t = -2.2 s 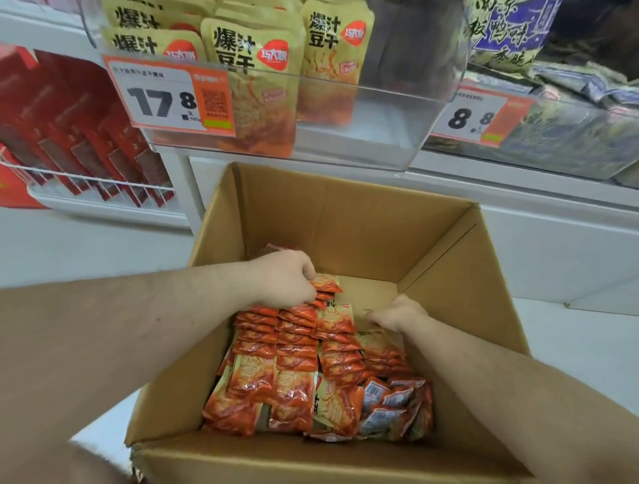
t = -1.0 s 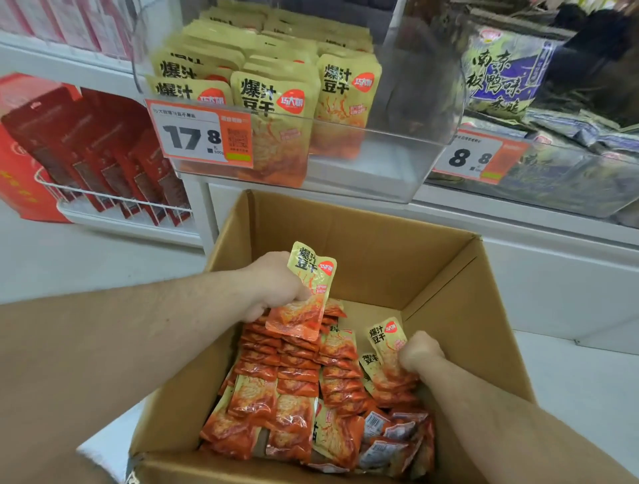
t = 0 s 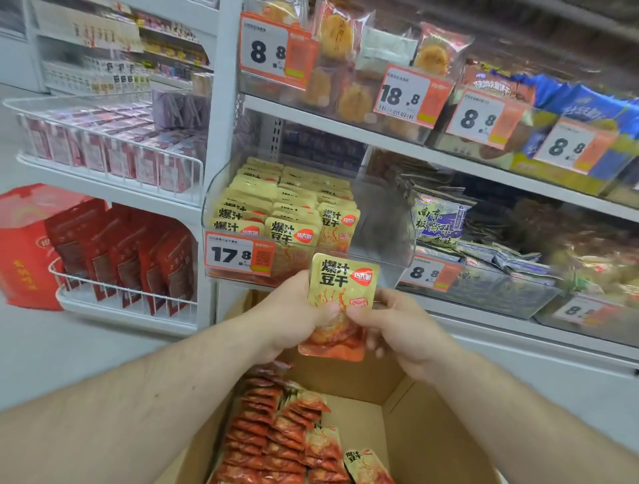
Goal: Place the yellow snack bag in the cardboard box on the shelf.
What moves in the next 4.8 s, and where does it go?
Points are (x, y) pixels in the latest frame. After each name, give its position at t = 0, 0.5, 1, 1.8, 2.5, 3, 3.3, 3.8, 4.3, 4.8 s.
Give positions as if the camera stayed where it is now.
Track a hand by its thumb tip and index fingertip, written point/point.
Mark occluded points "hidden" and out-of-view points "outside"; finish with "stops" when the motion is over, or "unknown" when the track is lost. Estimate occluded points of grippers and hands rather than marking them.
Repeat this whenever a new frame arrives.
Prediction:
yellow-orange snack bag: (338, 306) (361, 254) (343, 240) (339, 243) stops
yellow-orange snack bag: hidden (362, 448) (362, 448) (362, 448) (362, 448) (369, 447) (352, 387) (335, 387) (319, 386) (294, 394)
yellow-orange snack bag: hidden hidden hidden hidden hidden hidden outside outside (373, 459) (327, 362)
left hand: (337, 307)/(343, 285) (342, 263)/(336, 241) (309, 276)/(316, 243) (310, 285)/(319, 251) (334, 371)/(349, 357) (308, 391)/(318, 378) (333, 384)/(307, 379) unknown
right hand: (344, 310)/(349, 301) (363, 264)/(362, 251) (337, 245)/(349, 237) (343, 247)/(342, 245) (352, 451)/(368, 445) (376, 457)/(377, 457) (346, 402)/(342, 401) unknown

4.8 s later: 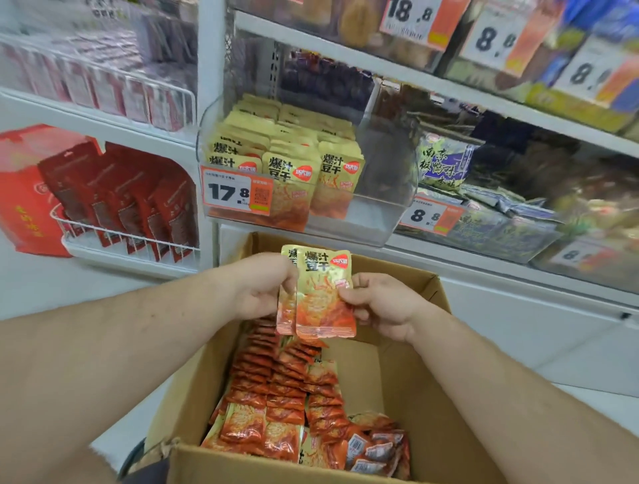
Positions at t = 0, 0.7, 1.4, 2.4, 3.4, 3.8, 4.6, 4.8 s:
yellow-orange snack bag: (324, 292) (321, 254) (347, 188) (340, 191) (336, 187) stops
yellow-orange snack bag: hidden hidden hidden hidden (369, 368) (300, 315) (279, 323) (296, 303)
yellow-orange snack bag: hidden hidden hidden hidden hidden hidden (352, 351) (354, 308)
left hand: (297, 296)/(310, 283) (327, 254)/(331, 223) (297, 233)/(305, 189) (324, 242)/(334, 205) (320, 328)/(322, 326) (305, 322)/(304, 310) (279, 325)/(287, 313) (299, 306)/(302, 294)
right hand: (336, 293)/(346, 293) (332, 255)/(330, 236) (348, 192)/(355, 181) (341, 187)/(362, 186) (371, 373)/(368, 371) (314, 320)/(307, 321) (371, 359)/(366, 357) (370, 324)/(365, 317)

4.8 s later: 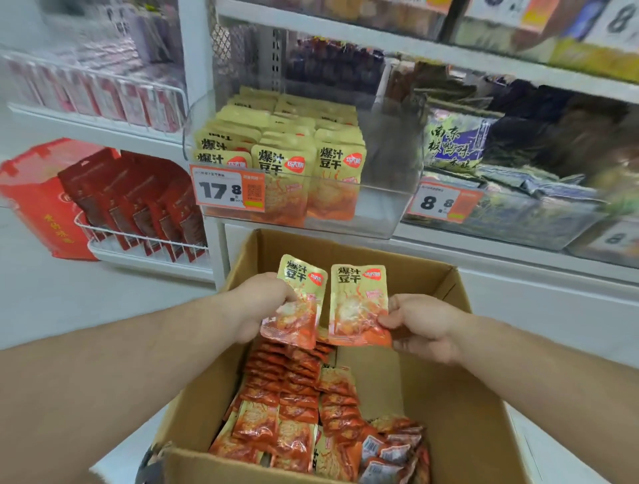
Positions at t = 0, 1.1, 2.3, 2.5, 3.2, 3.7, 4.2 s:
yellow-orange snack bag: (359, 305) (368, 229) (336, 187) stops
yellow-orange snack bag: hidden hidden hidden hidden (335, 376) (346, 372) (292, 324)
left hand: (298, 305)/(303, 292) (369, 243)/(373, 199) (325, 226)/(328, 201) (326, 227)/(331, 203) (311, 308)/(318, 295) (309, 316)/(312, 301) (304, 315)/(301, 304)
right hand: (376, 323)/(370, 315) (380, 230)/(382, 219) (339, 179)/(367, 160) (340, 181)/(357, 180) (332, 351)/(339, 359) (355, 375)/(358, 375) (306, 341)/(295, 340)

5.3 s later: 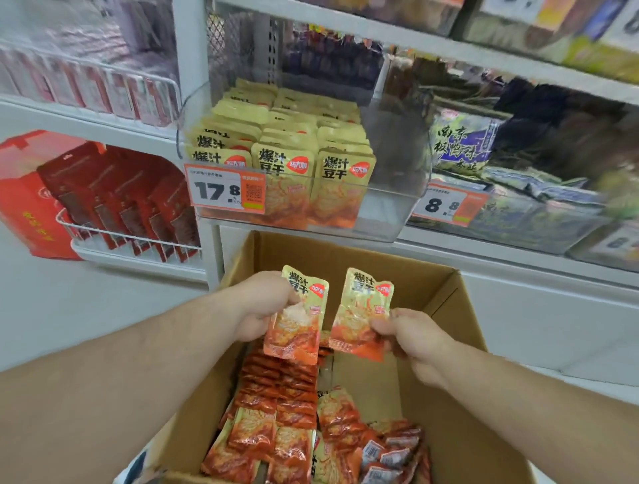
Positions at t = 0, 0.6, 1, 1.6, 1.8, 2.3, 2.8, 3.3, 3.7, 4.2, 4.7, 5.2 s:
yellow-orange snack bag: (361, 313) (332, 274) (344, 248) (373, 172) (372, 174) (341, 183) (338, 190) stops
left hand: (298, 305)/(304, 296) (340, 280)/(347, 235) (350, 251)/(347, 195) (318, 215)/(318, 179) (315, 215)/(315, 180) (314, 225)/(314, 190) (315, 211)/(319, 179) (320, 124)/(319, 107) (339, 105)/(324, 101) (344, 125)/(326, 113) (345, 126)/(324, 113) (343, 114)/(323, 100)
right hand: (368, 326)/(369, 326) (342, 275)/(368, 240) (344, 240)/(342, 210) (387, 182)/(394, 164) (385, 186)/(388, 165) (344, 171)/(343, 129) (345, 128)/(361, 127) (381, 116)/(337, 159) (370, 111)/(333, 173) (365, 120)/(337, 146) (367, 63)/(332, 119) (375, 109)/(361, 171)

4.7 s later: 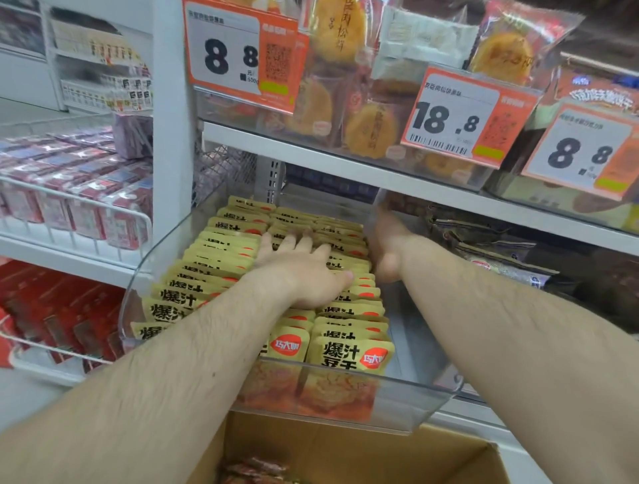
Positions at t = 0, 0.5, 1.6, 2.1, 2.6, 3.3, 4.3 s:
left hand: (352, 267)/(327, 241) (351, 257)/(326, 229) (421, 414)/(423, 383) outside outside outside outside
right hand: (379, 191)/(336, 241) (388, 246)/(369, 304) (428, 372)/(448, 419) unknown

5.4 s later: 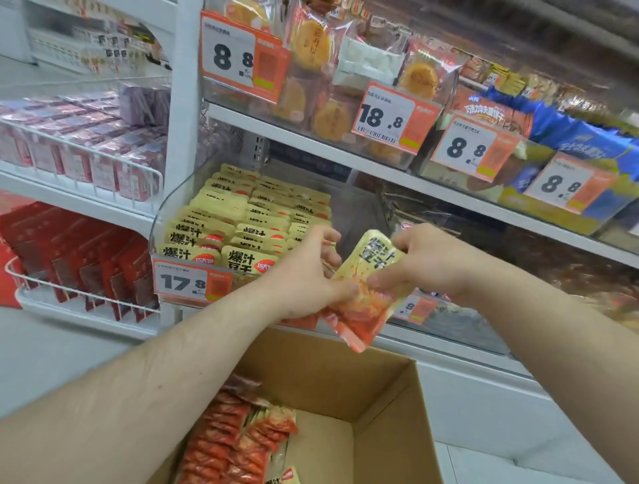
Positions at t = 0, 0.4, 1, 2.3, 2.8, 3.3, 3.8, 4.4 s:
yellow-orange snack bag: (367, 289) (358, 241) (340, 215) (337, 214) (339, 235) hidden hidden hidden
yellow-orange snack bag: outside outside outside outside outside outside (282, 440) (240, 449)
left hand: (355, 286)/(343, 239) (298, 272)/(287, 241) (283, 264)/(283, 232) (282, 262)/(286, 229) (295, 360)/(308, 341) (267, 411)/(279, 402) (283, 430)/(266, 421) (247, 444)/(251, 426)
right hand: (367, 288)/(381, 280) (361, 229)/(367, 219) (350, 208)/(351, 202) (350, 216)/(350, 212) (324, 339)/(319, 338) outside (284, 444)/(279, 445) outside

